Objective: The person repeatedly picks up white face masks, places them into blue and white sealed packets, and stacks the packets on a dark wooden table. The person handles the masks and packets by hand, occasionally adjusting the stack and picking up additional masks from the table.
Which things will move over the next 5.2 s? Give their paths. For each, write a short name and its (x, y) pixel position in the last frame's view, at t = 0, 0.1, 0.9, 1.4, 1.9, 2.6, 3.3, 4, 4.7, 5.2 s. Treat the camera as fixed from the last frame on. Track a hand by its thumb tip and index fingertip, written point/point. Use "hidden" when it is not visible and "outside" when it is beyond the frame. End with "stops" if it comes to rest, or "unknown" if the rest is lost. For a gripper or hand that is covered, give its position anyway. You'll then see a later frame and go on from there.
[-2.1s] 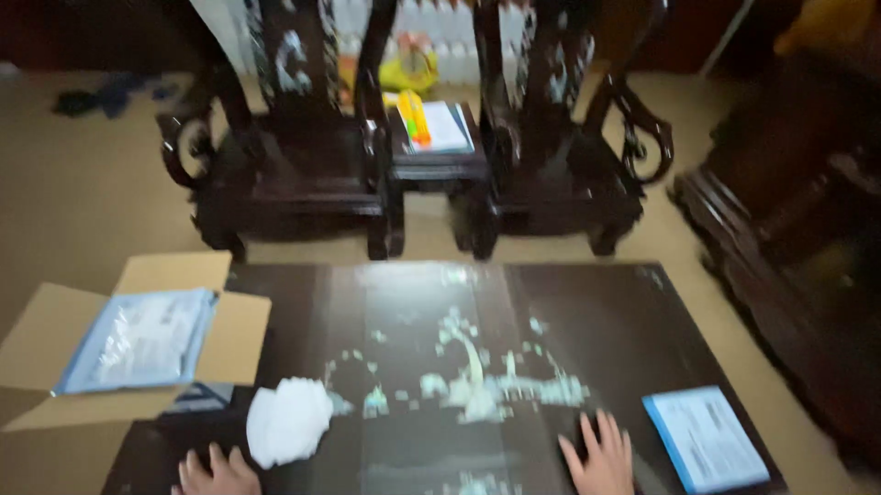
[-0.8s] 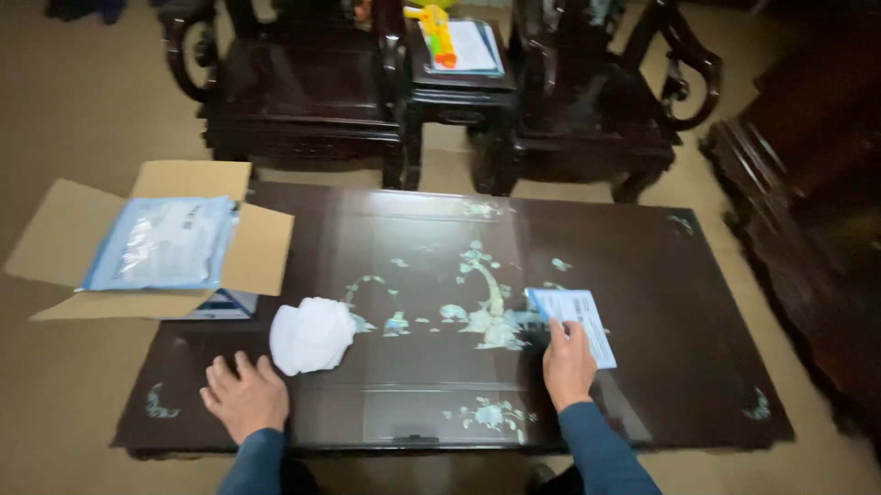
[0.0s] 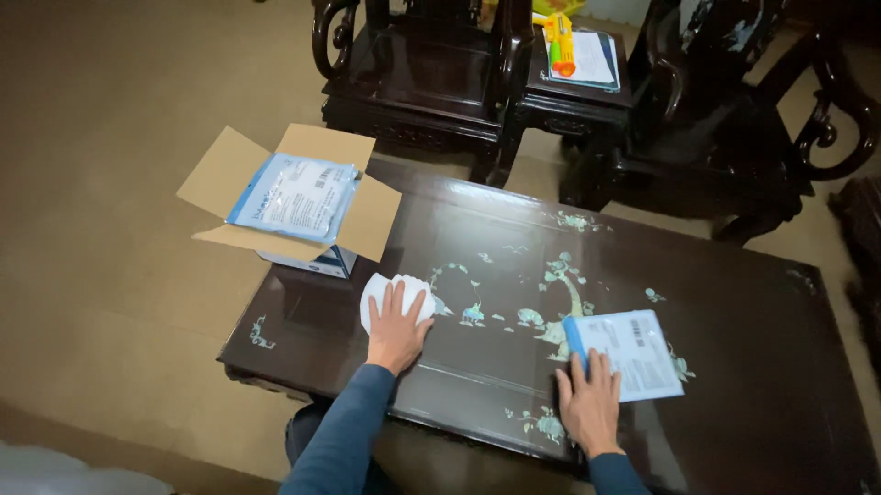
blue and white packet: (624, 355) (639, 364) (644, 374) (644, 374) (644, 374) (644, 374) (644, 374) (644, 374) (634, 365) (606, 367)
stack of white face masks: (396, 304) (384, 308) (354, 324) (364, 330) stops
white face mask: hidden hidden hidden (465, 346) (502, 363) (507, 353) (518, 388) (522, 386) hidden hidden
left hand: (431, 320)/(424, 290) (417, 322)/(411, 293) (361, 329)/(363, 318) (453, 340)/(451, 326) (492, 362)/(492, 357) (500, 370)/(493, 346) (513, 370)/(513, 365) (514, 376)/(501, 353) unknown
right hand: (559, 377)/(575, 354) (572, 377)/(588, 360) (579, 379)/(596, 366) (539, 364)/(547, 351) (552, 354)/(559, 351) (515, 379)/(534, 349) (530, 367)/(529, 361) (533, 370)/(526, 364) (592, 370)/(618, 365) unknown

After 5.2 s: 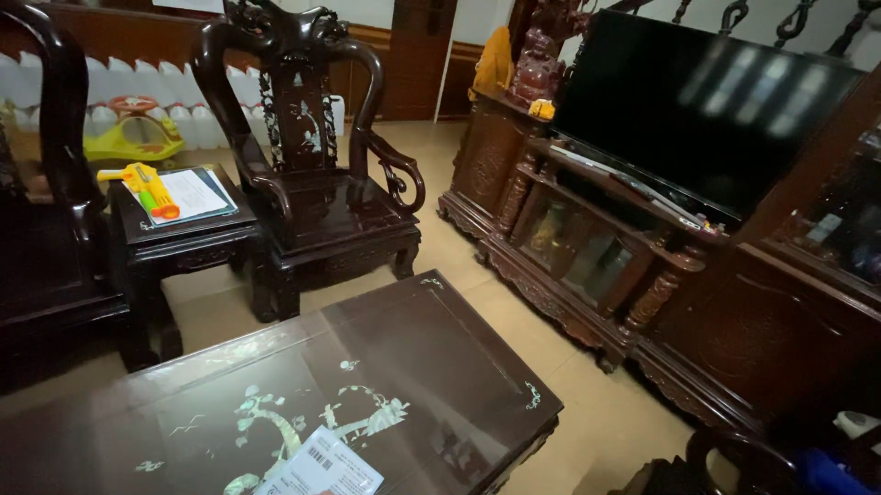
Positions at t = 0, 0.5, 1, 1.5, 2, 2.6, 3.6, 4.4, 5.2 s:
blue and white packet: (341, 452) (318, 478) (304, 485) (303, 483) outside outside outside (335, 462) (334, 468)

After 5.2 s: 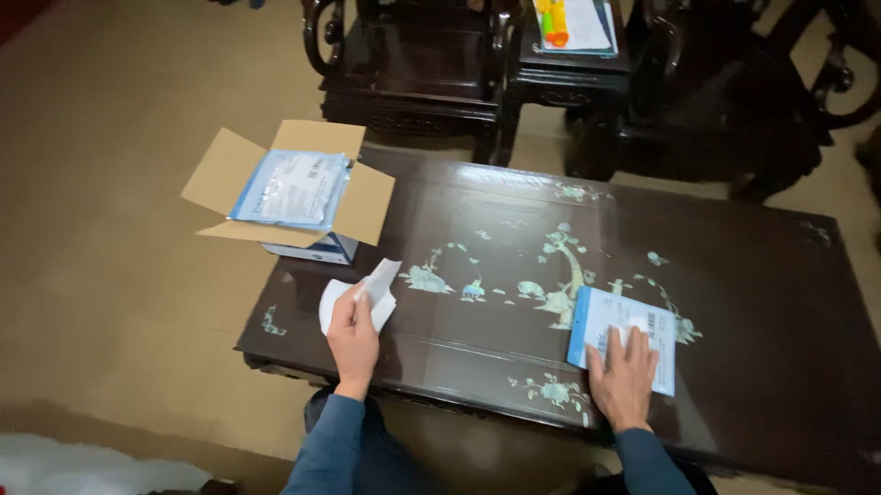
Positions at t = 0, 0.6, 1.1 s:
white face mask: (376, 289) (512, 331) (501, 346)
left hand: (363, 299)/(362, 310) (483, 337)/(487, 327) (488, 328)/(485, 325)
right hand: (590, 352)/(610, 331) (525, 355)/(526, 351) (519, 355)/(524, 344)

